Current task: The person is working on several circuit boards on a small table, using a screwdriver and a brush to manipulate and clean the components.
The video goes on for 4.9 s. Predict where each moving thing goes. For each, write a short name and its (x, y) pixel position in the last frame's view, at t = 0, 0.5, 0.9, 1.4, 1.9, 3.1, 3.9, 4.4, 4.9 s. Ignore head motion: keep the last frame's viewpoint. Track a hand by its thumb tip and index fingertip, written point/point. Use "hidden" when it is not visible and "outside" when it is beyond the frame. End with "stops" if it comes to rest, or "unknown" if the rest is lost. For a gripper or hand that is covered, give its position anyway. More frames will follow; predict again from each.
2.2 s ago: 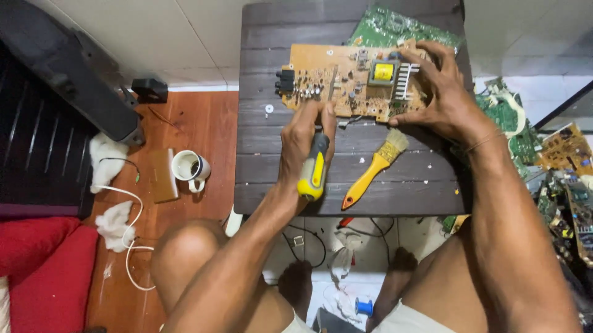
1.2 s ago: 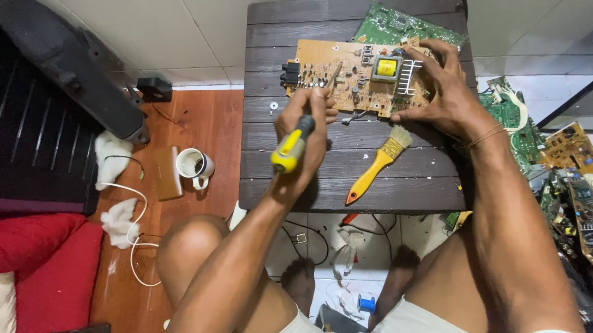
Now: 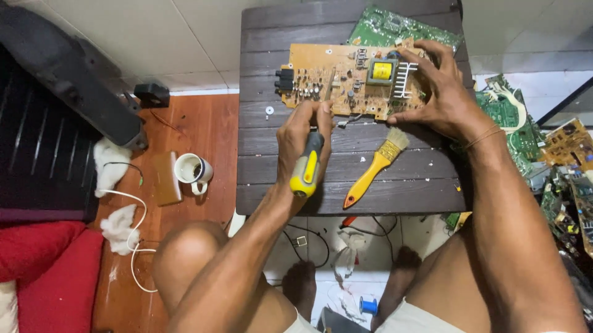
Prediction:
yellow and grey screwdriver: (315, 139) (320, 143) (316, 137) (315, 135) (311, 133) (294, 147) (301, 156) stops
yellow paintbrush: (378, 164) (378, 164) (378, 164) (378, 164) (378, 164) (378, 164) (378, 164) (331, 110) (302, 79)
left hand: (327, 109)/(329, 117) (333, 108)/(333, 119) (328, 106)/(331, 112) (329, 106)/(331, 114) (326, 102)/(331, 107) (274, 131)/(279, 120) (385, 175)/(347, 160) (322, 125)/(314, 118) (299, 91)/(296, 82)

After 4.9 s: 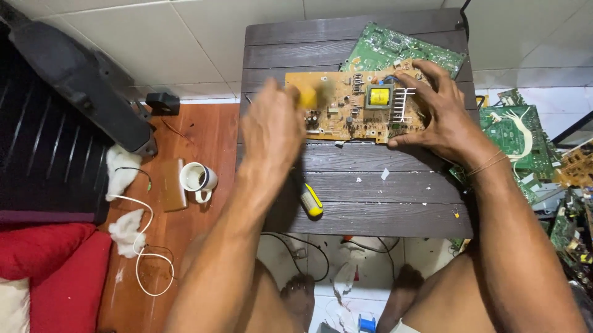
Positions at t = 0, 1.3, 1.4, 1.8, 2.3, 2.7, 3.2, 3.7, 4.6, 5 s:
yellow paintbrush: (298, 98) (279, 70) (282, 71) (285, 68) (322, 102) (323, 117) (333, 128) (325, 127) (335, 126) (353, 131)
large tan circuit board with yellow transformer: (350, 106) (352, 109) (352, 109) (348, 109) (333, 126) (335, 131) (337, 143) (339, 142) (332, 152) (332, 152)
small notched green circuit board with white wires: hidden hidden hidden hidden (507, 185) (507, 185) (507, 185) (498, 184) (423, 212) (387, 191)
left hand: (295, 109)/(293, 100) (275, 90)/(267, 75) (276, 95)/(269, 82) (282, 98)/(275, 95) (321, 121)/(304, 126) (321, 132)/(303, 128) (326, 146)/(311, 134) (325, 142)/(306, 138) (334, 139)/(321, 134) (344, 146)/(335, 129)
right hand: (392, 150)/(394, 76) (386, 149)/(392, 78) (385, 149)/(392, 79) (385, 147)/(400, 88) (364, 165)/(380, 102) (369, 166)/(392, 96) (481, 139)/(498, 117) (476, 210)/(509, 156) (434, 196)/(448, 150) (411, 175)/(426, 121)

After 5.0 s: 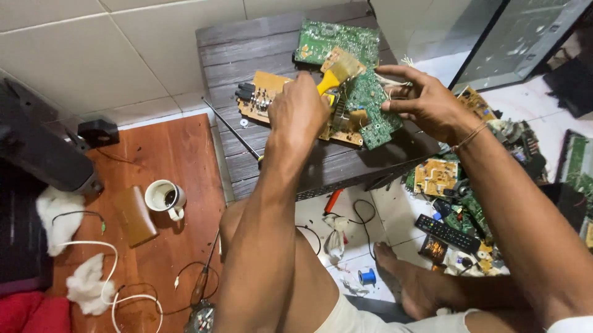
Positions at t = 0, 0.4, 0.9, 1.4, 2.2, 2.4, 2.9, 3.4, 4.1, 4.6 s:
yellow and grey screwdriver: (258, 159) (258, 159) (258, 159) (258, 159) (306, 158) (340, 146) (362, 132) (338, 130) (330, 156) (377, 173)
yellow paintbrush: (327, 83) (324, 87) (309, 134) (316, 118) stops
small notched green circuit board with white wires: (372, 106) (377, 104) (387, 103) (384, 103) (400, 98) (400, 96) (392, 94) (382, 97) (395, 87) (387, 96)
left hand: (322, 100)/(309, 91) (316, 110)/(302, 104) (303, 156)/(282, 163) (254, 157)/(244, 148) (302, 151)/(303, 123) (336, 139)/(343, 123) (360, 167)/(364, 111) (344, 141)/(356, 125) (338, 142)/(332, 139) (383, 175)/(389, 144)
right hand: (379, 108)/(377, 66) (380, 104)/(372, 76) (379, 103)/(367, 83) (377, 106)/(370, 87) (379, 95)/(376, 82) (381, 94)/(374, 79) (377, 97)/(372, 82) (374, 95)/(370, 82) (380, 86)/(376, 74) (372, 98)/(373, 83)

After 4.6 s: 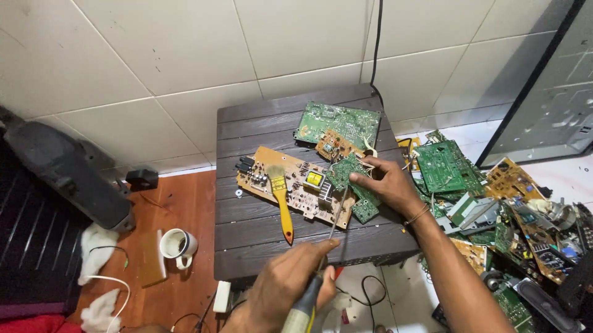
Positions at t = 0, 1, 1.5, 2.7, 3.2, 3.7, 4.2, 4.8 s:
yellow and grey screwdriver: (320, 268) (307, 265) (304, 261) (297, 257) (306, 262) (317, 269) (335, 279) (310, 271)
left hand: (328, 270)/(334, 241) (320, 264)/(324, 230) (315, 257)/(321, 227) (313, 253)/(320, 225) (320, 260)/(324, 230) (326, 261)/(329, 235) (339, 272)/(339, 239) (323, 270)/(329, 241)

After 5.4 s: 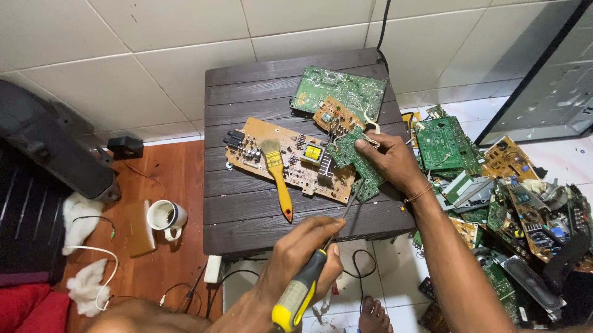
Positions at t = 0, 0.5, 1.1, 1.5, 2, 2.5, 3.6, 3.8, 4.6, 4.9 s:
yellow and grey screwdriver: (321, 253) (322, 255) (317, 257) (320, 261) (315, 264) (305, 251) (332, 241) (327, 243) (313, 247) (301, 233)
left hand: (334, 253)/(341, 225) (334, 253)/(341, 227) (329, 256)/(337, 230) (330, 254)/(342, 230) (325, 261)/(333, 236) (321, 248)/(330, 222) (336, 239)/(342, 208) (338, 239)/(339, 206) (327, 247)/(329, 215) (320, 232)/(323, 205)
right hand: (358, 146)/(363, 137) (357, 146)/(363, 137) (357, 147)/(363, 137) (358, 144)/(362, 139) (358, 145)/(364, 137) (367, 136)/(373, 160) (373, 131)/(378, 158) (372, 132)/(377, 160) (373, 132)/(382, 160) (364, 139)/(362, 155)

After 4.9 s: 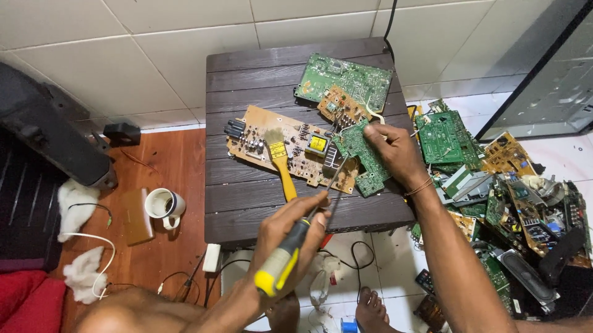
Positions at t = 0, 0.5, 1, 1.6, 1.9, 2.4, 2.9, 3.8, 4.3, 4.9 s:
yellow and grey screwdriver: (303, 223) (320, 240) (288, 217) (331, 255) (320, 248) (328, 243) (309, 222) (271, 185) (265, 189) (265, 189)
yellow paintbrush: (282, 166) (282, 166) (282, 166) (282, 166) (282, 166) (282, 166) (282, 166) (282, 166) (281, 167) (325, 154)
left hand: (323, 221)/(326, 195) (333, 240)/(337, 209) (309, 213)/(314, 187) (336, 258)/(344, 227) (330, 246)/(333, 217) (330, 239)/(337, 212) (306, 211)/(306, 189) (255, 194)/(254, 172) (297, 178)/(273, 179) (316, 164)/(310, 158)

